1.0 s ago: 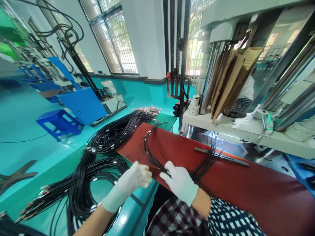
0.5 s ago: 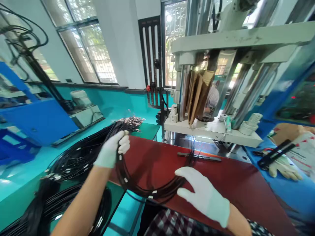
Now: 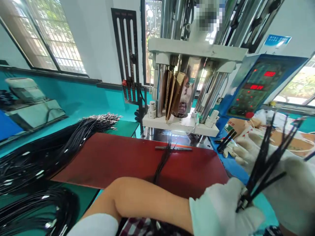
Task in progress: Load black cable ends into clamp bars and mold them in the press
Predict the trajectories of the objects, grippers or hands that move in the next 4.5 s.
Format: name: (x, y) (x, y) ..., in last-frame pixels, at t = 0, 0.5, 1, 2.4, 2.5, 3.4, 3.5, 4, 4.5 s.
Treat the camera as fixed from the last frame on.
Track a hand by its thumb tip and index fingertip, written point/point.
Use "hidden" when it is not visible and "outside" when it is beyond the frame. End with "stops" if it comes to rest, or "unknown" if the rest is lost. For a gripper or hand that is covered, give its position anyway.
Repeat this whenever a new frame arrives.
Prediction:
looped bundle of black cables: (253, 187) (183, 227) (181, 231) (175, 215) (175, 217) (172, 207) stops
long metal clamp bar: (173, 149) (173, 149) hidden (167, 152) (169, 152) (167, 150) stops
left hand: (265, 218)/(248, 204) (175, 145)/(175, 148) (184, 141)/(192, 145) (166, 147)/(166, 159) (172, 148)/(171, 158) (169, 147)/(167, 155) (169, 147)/(167, 155) (169, 147)/(169, 157) (170, 150)/(167, 156)

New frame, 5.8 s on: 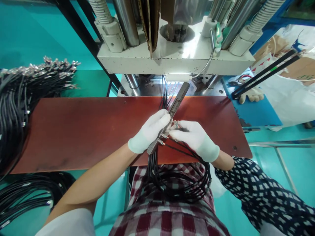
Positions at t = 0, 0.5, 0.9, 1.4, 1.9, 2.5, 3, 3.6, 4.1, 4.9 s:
long metal clamp bar: (169, 117) (168, 112) (170, 113) (168, 116) (172, 121) (169, 119) (170, 119) (171, 121) (173, 123) (172, 124)
left hand: (170, 114)/(169, 126) (170, 115)/(166, 124) (172, 117)/(165, 124) (171, 115)/(167, 126) (173, 118)/(172, 128) (172, 115)/(174, 124) (172, 116)/(171, 127) (174, 119)/(171, 129) (177, 124)/(170, 131) (175, 122)/(171, 131)
right hand: (170, 131)/(177, 137) (169, 130)/(177, 135) (169, 130)/(175, 136) (179, 139)/(183, 140) (176, 130)/(176, 134) (182, 117)/(178, 126) (173, 128)/(181, 137) (185, 132)/(182, 133) (180, 127)/(184, 132) (204, 123)/(205, 123)

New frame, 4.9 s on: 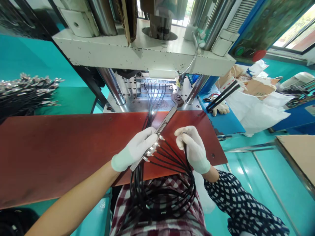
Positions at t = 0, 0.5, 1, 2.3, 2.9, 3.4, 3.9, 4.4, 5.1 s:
left hand: (157, 135)/(155, 143) (158, 137)/(155, 145) (158, 137)/(155, 145) (159, 138)/(155, 146) (163, 145)/(156, 148) (161, 140)/(154, 147) stops
right hand: (182, 134)/(183, 134) (168, 138)/(168, 140) (168, 136)/(167, 138) (172, 131)/(172, 137) (169, 137)/(169, 139) (173, 137)/(172, 139) (172, 139)/(173, 135) (169, 141)/(170, 139) (162, 147)/(164, 149)

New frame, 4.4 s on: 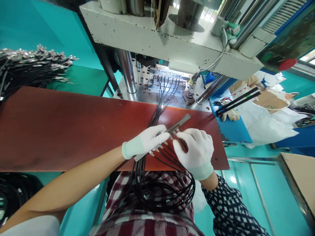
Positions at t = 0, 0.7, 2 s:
looped bundle of black cables: (164, 201) (163, 199) (154, 201)
right hand: (176, 138)/(177, 136) (168, 142)/(170, 144) (157, 153)/(158, 152)

